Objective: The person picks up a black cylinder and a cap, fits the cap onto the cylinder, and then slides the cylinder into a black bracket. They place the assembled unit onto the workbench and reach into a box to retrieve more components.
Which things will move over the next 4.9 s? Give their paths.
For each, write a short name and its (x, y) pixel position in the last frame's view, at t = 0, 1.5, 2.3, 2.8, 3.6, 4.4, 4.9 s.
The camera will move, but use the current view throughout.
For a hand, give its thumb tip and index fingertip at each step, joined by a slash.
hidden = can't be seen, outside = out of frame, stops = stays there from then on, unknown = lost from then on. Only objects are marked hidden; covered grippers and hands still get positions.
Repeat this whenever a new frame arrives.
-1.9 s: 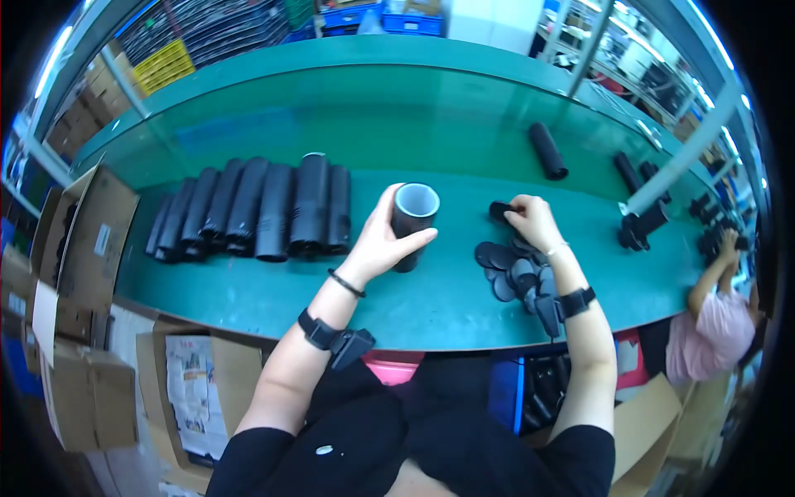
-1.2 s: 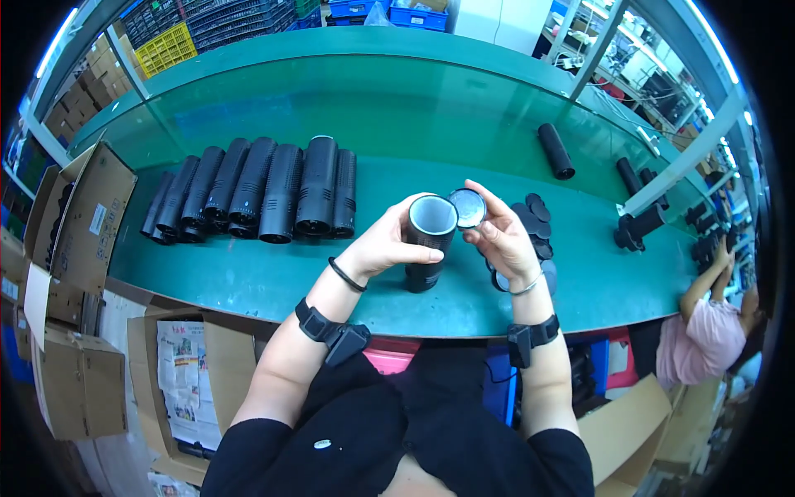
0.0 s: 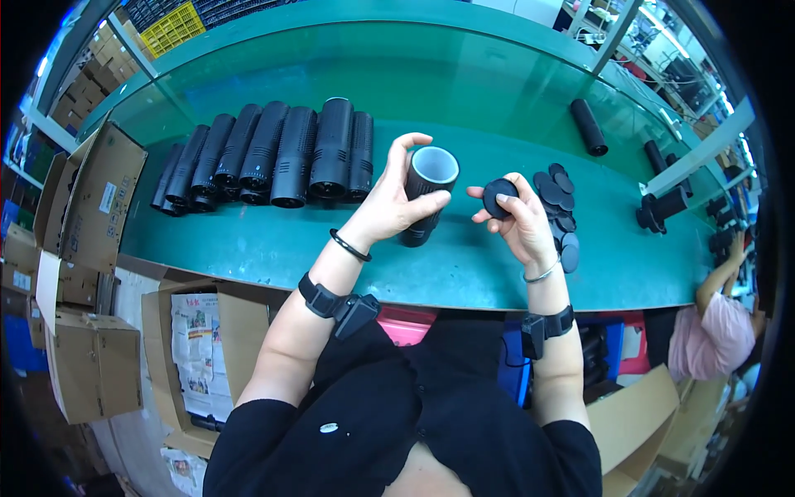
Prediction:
black plastic cylinder: (427, 193) (438, 163) (447, 186) (444, 184) (441, 184) (435, 184) (496, 201)
round black cap: (501, 198) (517, 189) (484, 178) (478, 179) (477, 180) (469, 181) (447, 189)
left hand: (452, 199)/(428, 144) (454, 189)/(435, 126) (492, 219)/(479, 157) (490, 202)/(478, 162) (490, 205)/(478, 166) (480, 205)/(471, 164) (463, 206)/(455, 144)
right hand: (499, 194)/(495, 182) (549, 182)/(514, 152) (486, 206)/(481, 158) (491, 202)/(481, 159) (491, 207)/(477, 163) (480, 206)/(465, 163) (454, 183)/(440, 168)

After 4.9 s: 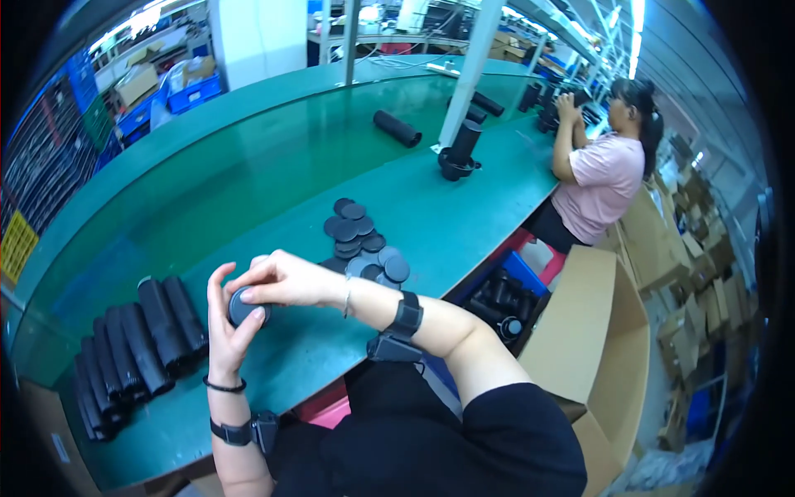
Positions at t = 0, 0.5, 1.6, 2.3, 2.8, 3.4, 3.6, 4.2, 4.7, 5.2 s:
black plastic cylinder: (251, 311) (257, 312) (320, 151) (297, 182) stops
black plastic cylinder: (163, 323) (163, 323) (165, 331) (237, 304) (235, 312) (236, 310) (235, 311) (228, 316) (233, 312) (239, 308)
round black cap: hidden hidden hidden hidden hidden hidden hidden hidden (296, 258) (299, 238)
left hand: (263, 311)/(232, 264) (271, 313)/(237, 262) (174, 319)/(139, 275) (266, 316)/(220, 270) (262, 329)/(238, 321) (261, 324)/(239, 320) (261, 324)/(241, 320) (242, 313)/(199, 272) (255, 303)/(220, 276) (265, 307)/(238, 272)
right hand: (244, 299)/(230, 293) (246, 303)/(233, 297) (332, 171)/(337, 145) (273, 298)/(256, 287) (270, 313)/(257, 308) (265, 317)/(249, 311) (265, 312)/(252, 307) (323, 264)/(315, 248) (305, 275)/(298, 247) (305, 257)/(297, 222)

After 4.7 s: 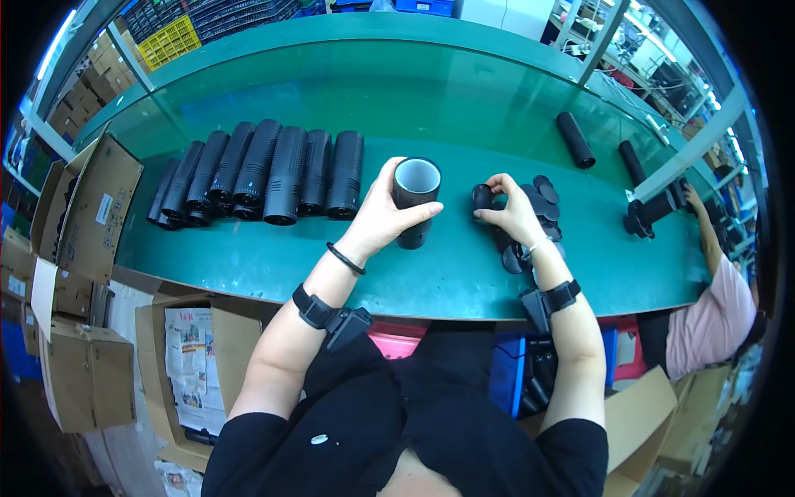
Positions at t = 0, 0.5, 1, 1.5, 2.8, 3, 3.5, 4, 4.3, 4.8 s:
black plastic cylinder: (415, 201) (409, 199) (412, 224) (386, 213) (379, 208) (374, 209) (376, 204) (564, 179) (571, 197) (482, 139)
round black cap: (482, 196) (498, 182) (479, 201) (478, 200) (471, 207) (472, 207) (469, 207) (450, 219) (431, 210) hidden
left hand: (441, 208)/(417, 163) (451, 218)/(440, 171) (459, 246)/(462, 195) (462, 238)/(462, 175) (485, 232)/(473, 196) (487, 231)/(475, 199) (484, 231)/(473, 200) (473, 241)/(464, 170) (456, 232)/(448, 161) (422, 169)/(400, 142)
right hand: (480, 216)/(489, 188) (493, 201)/(505, 167) (495, 211)/(466, 183) (479, 237)/(471, 176) (479, 237)/(463, 191) (477, 238)/(465, 193) (469, 244)/(461, 191) (458, 223)/(442, 198) (442, 208)/(426, 191) (507, 205)/(513, 161)

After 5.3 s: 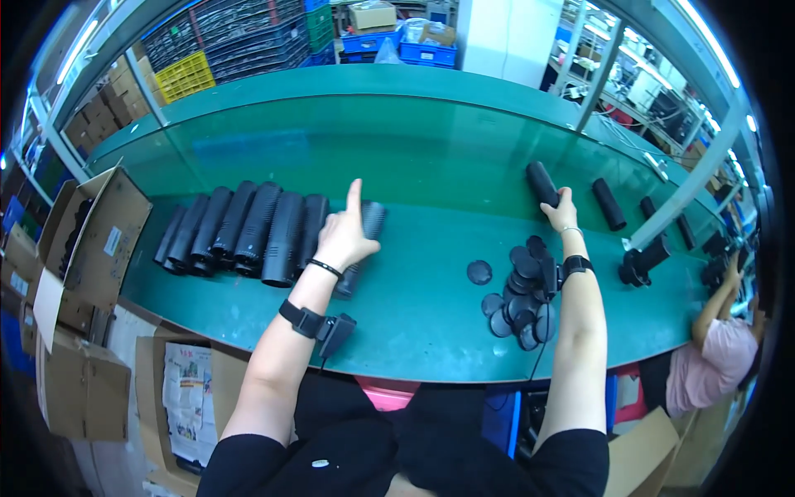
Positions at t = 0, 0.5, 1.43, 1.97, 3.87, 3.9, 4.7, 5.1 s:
black plastic cylinder: (542, 184) (588, 199) stops
black plastic cylinder: (360, 246) (397, 259) (407, 276) (420, 276) (409, 285) (409, 286) (430, 292) (429, 285)
round black cap: (479, 272) (479, 272) (455, 257) (480, 251) (441, 278) (440, 279) (420, 287) (414, 287)
left hand: (370, 247)/(355, 181) (411, 274)/(387, 207) (418, 295)/(423, 245) (439, 305)/(436, 251) (455, 301)/(444, 258) (455, 300)/(444, 258) (437, 301)/(427, 240) (429, 301)/(423, 240)
right hand: (543, 204)/(560, 188) (482, 250)/(481, 231) (459, 279)/(457, 234) (496, 262)/(472, 218) (461, 302)/(436, 267) (460, 302)/(436, 267) (429, 280)/(413, 265) (416, 291)/(403, 262)

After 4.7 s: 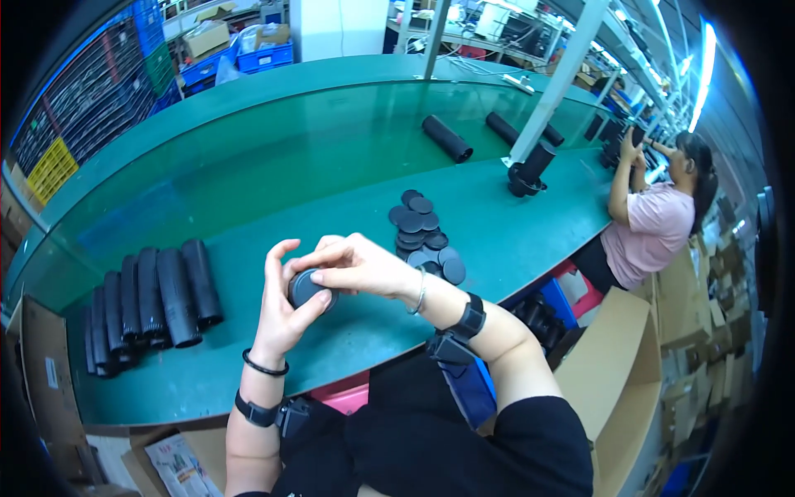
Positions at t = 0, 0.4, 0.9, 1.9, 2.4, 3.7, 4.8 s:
black plastic cylinder: (313, 291) (306, 289) (303, 309) (291, 263) (354, 183) (447, 141) (447, 141)
round black cap: (308, 288) (301, 293) (294, 307) (283, 254) hidden hidden hidden
large open cardboard box: (615, 383) (615, 383) (615, 383) (615, 383) (615, 383) (615, 383) (637, 399)
left hand: (330, 294)/(298, 240) (322, 297)/(295, 242) (327, 313)/(291, 252) (302, 260)/(274, 216) (265, 250)/(286, 237) (339, 299)/(347, 280) (541, 460)/(544, 438)
right hand: (314, 278)/(295, 269) (306, 293)/(283, 272) (302, 301)/(285, 288) (294, 238)/(279, 238) (372, 230)/(369, 175) (691, 378)/(692, 368) (579, 406)/(582, 409)

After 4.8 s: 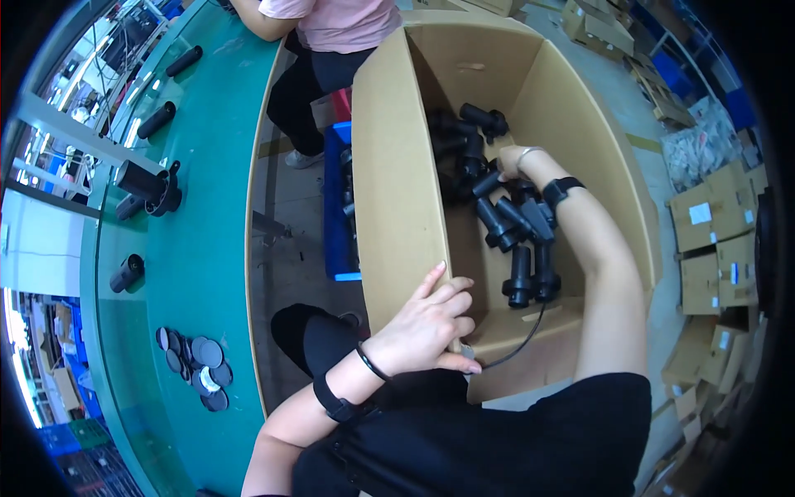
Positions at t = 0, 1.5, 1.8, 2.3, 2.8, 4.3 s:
black tube with ring bracket: (491, 181) (113, 313) (123, 334) (122, 324) stops
black tube with ring bracket: hidden hidden hidden hidden (495, 257) (491, 213)
large open cardboard box: (497, 199) (335, 190) (316, 190) (327, 271) (488, 210) (429, 190)
left hand: (478, 367)/(460, 330) (458, 279)/(470, 243) (448, 289)/(457, 250) (431, 346)/(433, 302) (438, 365)/(433, 314) (333, 344)/(327, 328)
right hand: (497, 180)/(505, 176) (140, 322)/(128, 315) (141, 337)/(139, 335) (167, 256)/(155, 248) (615, 200)/(620, 191) (480, 217)/(488, 213)

